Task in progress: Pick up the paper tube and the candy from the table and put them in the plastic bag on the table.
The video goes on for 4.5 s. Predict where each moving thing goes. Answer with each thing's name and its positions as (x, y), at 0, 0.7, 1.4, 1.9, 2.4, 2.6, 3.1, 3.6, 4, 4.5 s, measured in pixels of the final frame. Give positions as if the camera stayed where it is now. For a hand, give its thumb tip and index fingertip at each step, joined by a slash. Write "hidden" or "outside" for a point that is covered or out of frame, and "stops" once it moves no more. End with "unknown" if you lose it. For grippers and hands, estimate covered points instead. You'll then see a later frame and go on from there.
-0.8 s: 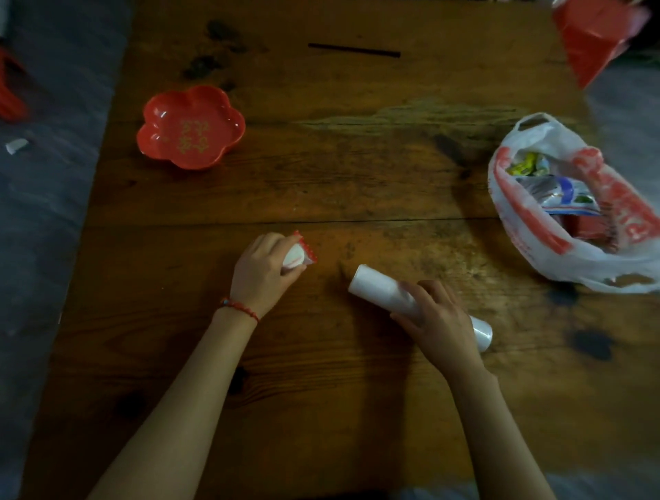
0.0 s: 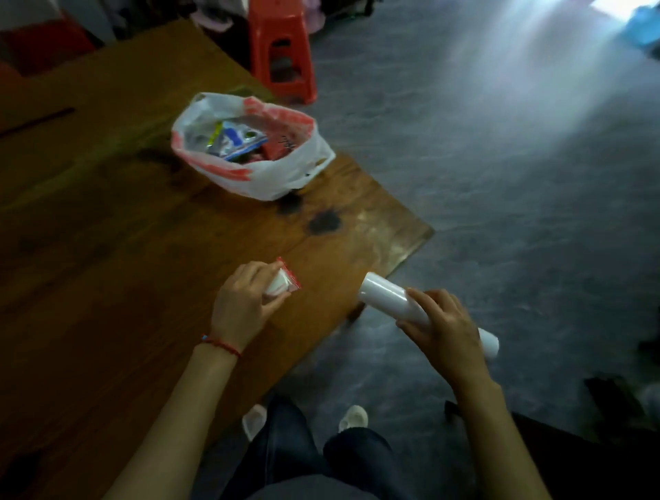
white paper tube: (429, 314) (622, 324) outside (572, 106) (481, 47) (451, 29) (369, 3) (312, 34) (261, 59) (227, 70)
white candy in red-edged wrapper: (278, 281) (500, 224) (534, 143) (475, 123) (400, 73) (380, 58) (343, 48) (327, 80) (280, 117) (277, 119)
left hand: (282, 301)/(277, 266) (517, 229)/(505, 214) (554, 142)/(538, 131) (496, 114)/(469, 114) (415, 66)/(395, 62) (393, 49)/(374, 48) (353, 35)/(333, 47) (330, 70)/(316, 90) (285, 107)/(267, 125) (273, 110)/(263, 136)
right hand: (400, 328)/(406, 293) (586, 318)/(615, 297) (634, 181)/(649, 157) (558, 121)/(555, 98) (471, 61)/(465, 41) (442, 44)/(436, 25) (370, 19)/(354, 5) (323, 44)/(301, 44) (273, 74)/(249, 69) (240, 79)/(214, 84)

